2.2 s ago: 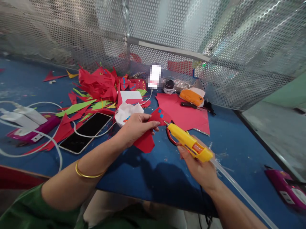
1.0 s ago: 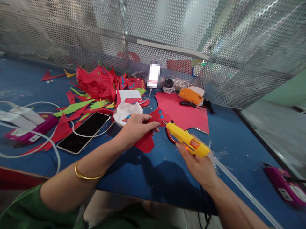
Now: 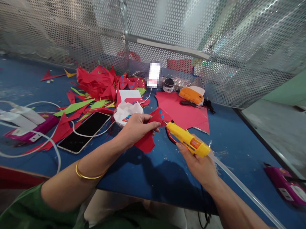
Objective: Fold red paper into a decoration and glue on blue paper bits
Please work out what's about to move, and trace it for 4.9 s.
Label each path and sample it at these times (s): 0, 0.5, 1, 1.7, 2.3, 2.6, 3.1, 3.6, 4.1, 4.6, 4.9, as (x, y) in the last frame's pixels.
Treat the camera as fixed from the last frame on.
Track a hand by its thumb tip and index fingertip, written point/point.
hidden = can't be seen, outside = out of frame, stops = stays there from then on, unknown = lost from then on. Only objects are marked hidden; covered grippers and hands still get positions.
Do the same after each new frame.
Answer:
yellow hot glue gun: (190, 141) (190, 140) (190, 140) (190, 140) (191, 139) (202, 130) (222, 131) (238, 145) (254, 137) outside (246, 134)
red paper bow with blue dots: (151, 130) (151, 130) (151, 130) (151, 129) (151, 129) (152, 129) (150, 142) (148, 138) stops
crumpled clear plastic: hidden hidden hidden hidden hidden hidden (210, 158) (210, 158) (215, 157) (222, 149) (204, 154)
left hand: (162, 124)/(158, 129) (162, 123)/(158, 129) (161, 124)/(157, 130) (161, 124)/(158, 130) (161, 123)/(157, 129) (161, 123)/(158, 128) (159, 142)/(155, 143) (178, 148)/(176, 145) (204, 159)/(203, 159) (213, 141)/(215, 144) (202, 141)/(199, 139)
right hand: (177, 143)/(179, 145) (178, 143)/(178, 145) (178, 142)/(179, 145) (178, 143)/(179, 145) (179, 140)/(180, 144) (192, 131)/(188, 139) (215, 137)/(213, 135) (232, 153)/(226, 147) (242, 145)/(236, 138) (286, 142)/(278, 135) (242, 140)/(234, 138)

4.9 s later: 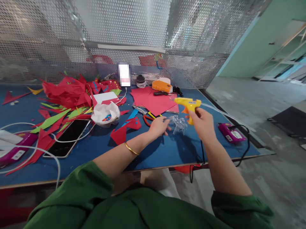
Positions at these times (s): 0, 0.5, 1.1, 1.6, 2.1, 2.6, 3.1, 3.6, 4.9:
yellow hot glue gun: (189, 106) (183, 114) (182, 117) (179, 119) (179, 123) stops
red paper bow with blue dots: (126, 128) (126, 128) (126, 128) (126, 128) (126, 130) (127, 134) stops
left hand: (169, 120)/(169, 120) (146, 131)/(146, 136) (117, 116)/(121, 117) (124, 122)/(127, 121) (126, 122)/(128, 127) (130, 130)/(132, 133) (129, 134)/(130, 137) stops
right hand: (189, 110)/(187, 111) (183, 118)/(184, 117) (187, 121)/(186, 118) (187, 125)/(181, 117) (190, 123)/(179, 117) (159, 117)/(156, 114) (106, 114)/(106, 117) (107, 118)/(110, 121) (107, 118)/(108, 120)

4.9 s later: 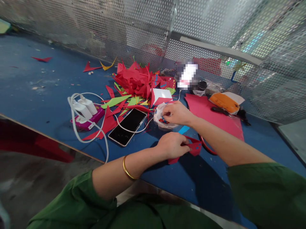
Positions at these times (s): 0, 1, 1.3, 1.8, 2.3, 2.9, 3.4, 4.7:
red paper bow with blue dots: (187, 148) (203, 144) (209, 143) (204, 142) (205, 146) (210, 145) (210, 146) (203, 151)
small blue paper dot: (164, 120) (222, 147) (227, 146) (224, 148) (214, 148) (216, 147) (217, 149) (215, 151)
left hand: (190, 149)/(188, 150) (205, 141)/(201, 143) (211, 142)/(205, 130) (211, 144)/(207, 143) (214, 147)/(210, 150) (216, 146)/(211, 147) (217, 148)/(213, 150) (216, 154)/(208, 153)
right hand: (165, 116)/(166, 120) (225, 147)/(220, 149) (229, 147)/(224, 149) (229, 149)/(224, 151) (217, 150)/(213, 151) (225, 149)/(223, 150) (223, 149)/(222, 152) (219, 151)/(219, 155)

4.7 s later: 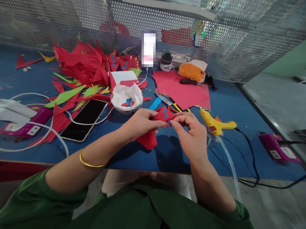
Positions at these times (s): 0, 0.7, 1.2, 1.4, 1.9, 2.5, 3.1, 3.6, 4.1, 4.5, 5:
left hand: (169, 125)/(164, 126) (170, 126)/(163, 127) (170, 125)/(164, 128) (169, 125)/(164, 128) (168, 122)/(164, 126) (168, 125)/(165, 128) (167, 125)/(165, 127) (164, 115)/(159, 122) (165, 120)/(162, 127) (167, 118)/(163, 124) (167, 120)/(156, 126)
right hand: (173, 121)/(173, 125) (172, 121)/(172, 125) (172, 121)/(172, 125) (172, 121)/(172, 126) (171, 120)/(177, 114) (168, 122)/(173, 115) (169, 122)/(174, 115) (175, 115)/(177, 112) (169, 121)/(174, 114) (171, 119)/(175, 112) (166, 123)/(167, 121)

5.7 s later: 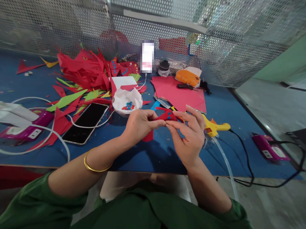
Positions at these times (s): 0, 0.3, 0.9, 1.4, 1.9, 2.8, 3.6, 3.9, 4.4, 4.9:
red paper bow with blue dots: (158, 121) (157, 121) (159, 122) (157, 123) (157, 125) (164, 118) (168, 107) (166, 108) (170, 113) (169, 115)
small blue paper dot: hidden hidden hidden hidden (169, 123) (179, 119) (184, 112) (179, 114) (178, 123) (178, 127)
left hand: (166, 120)/(156, 127) (167, 122)/(155, 128) (170, 124)/(157, 129) (170, 122)/(157, 127) (169, 121)/(156, 128) (159, 104)/(160, 116) (156, 105)/(153, 106) (152, 102)/(150, 104) (155, 106)/(153, 105) (156, 108)/(156, 107)
right hand: (169, 124)/(166, 124) (171, 124)/(166, 126) (173, 124)/(170, 125) (170, 123)/(170, 123) (192, 121)/(186, 123) (178, 117)/(185, 109) (186, 112)/(190, 111) (193, 121)/(199, 114) (226, 132)/(213, 119) (220, 130)/(209, 122)

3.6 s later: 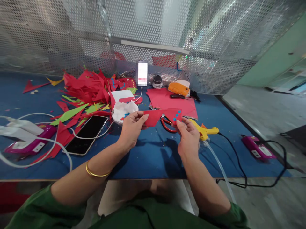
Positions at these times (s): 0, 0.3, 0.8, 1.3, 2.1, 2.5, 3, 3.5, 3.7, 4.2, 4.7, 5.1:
yellow hot glue gun: (203, 131) (203, 131) (203, 131) (200, 127) (200, 111) (191, 105) (170, 121) (167, 124) stops
red paper bow with blue dots: (162, 116) (160, 117) (164, 121) (164, 123) (162, 120) (162, 120) (158, 122) (155, 124) stops
small blue paper dot: (175, 120) (171, 122) (172, 129) (172, 133) (174, 127) (171, 128) hidden hidden hidden hidden hidden hidden
left hand: (151, 114)/(148, 116) (148, 113)/(146, 114) (150, 116)/(149, 115) (151, 117)/(151, 117) (149, 117)/(148, 118) (149, 118)/(148, 118) (151, 119)/(152, 120) (153, 120)/(154, 120) (153, 121)/(155, 121) stops
right hand: (177, 120)/(181, 118) (183, 127)/(188, 121) (215, 136)/(204, 125) (211, 134)/(201, 127) (191, 111)/(188, 115) (187, 104)/(184, 107) (174, 128)/(171, 129) (168, 134)/(170, 133) (168, 134)/(170, 134) (167, 134)/(170, 134) (168, 134)/(173, 136) (168, 134)/(173, 136)

